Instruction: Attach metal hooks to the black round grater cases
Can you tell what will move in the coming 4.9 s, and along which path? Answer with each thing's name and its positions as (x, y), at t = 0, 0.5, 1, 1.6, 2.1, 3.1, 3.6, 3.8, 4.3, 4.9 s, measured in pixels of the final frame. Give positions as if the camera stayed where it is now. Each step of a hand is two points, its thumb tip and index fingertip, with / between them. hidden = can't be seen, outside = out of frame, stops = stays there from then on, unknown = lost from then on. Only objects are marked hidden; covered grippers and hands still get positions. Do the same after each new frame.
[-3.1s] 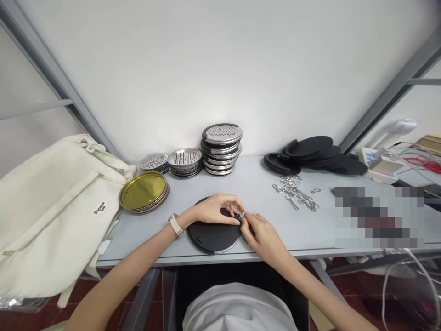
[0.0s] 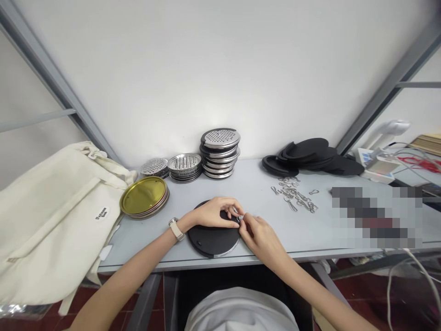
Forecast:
left hand: (238, 227)/(244, 216) (239, 227)/(244, 216) (240, 225)/(244, 216) (239, 215)/(241, 215) (241, 216)/(241, 213) (237, 227)/(243, 216) stops

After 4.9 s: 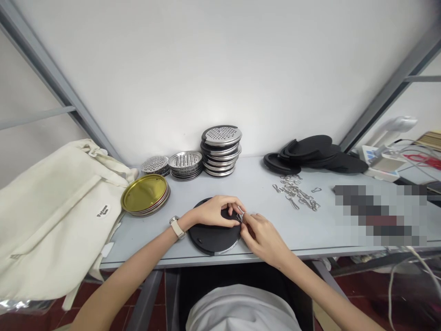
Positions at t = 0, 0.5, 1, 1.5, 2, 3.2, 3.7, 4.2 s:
small metal hook: (241, 216) (242, 217) (241, 217) (241, 218) (241, 217) (241, 217) (241, 214) (236, 196)
left hand: (237, 225)/(246, 213) (237, 225)/(246, 215) (237, 224)/(245, 215) (237, 225)/(246, 214) (238, 225)/(246, 212) (237, 225)/(245, 214) (237, 222)/(244, 211) (236, 199)/(239, 193)
right hand: (244, 225)/(247, 232) (243, 222)/(246, 233) (243, 222)/(248, 235) (243, 223)/(249, 236) (243, 223)/(248, 235) (243, 222)/(248, 233) (242, 218)/(246, 230) (239, 197)/(244, 207)

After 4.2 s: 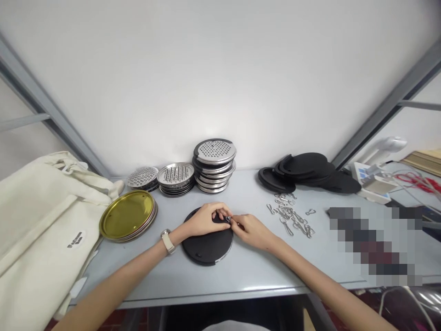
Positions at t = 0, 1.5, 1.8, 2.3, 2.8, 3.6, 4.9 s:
small metal hook: (229, 220) (228, 214) (228, 215) (227, 215) (226, 215) (225, 213) (226, 203)
left hand: (229, 226)/(232, 218) (226, 220)/(231, 217) (225, 221)/(232, 218) (226, 221)/(231, 216) (225, 219)/(228, 212) (222, 214)/(229, 208) (220, 211)/(226, 202)
right hand: (232, 222)/(237, 233) (231, 219)/(232, 227) (231, 218)/(233, 227) (231, 219)/(234, 227) (229, 218)/(233, 225) (230, 217)/(230, 223) (228, 205)/(228, 213)

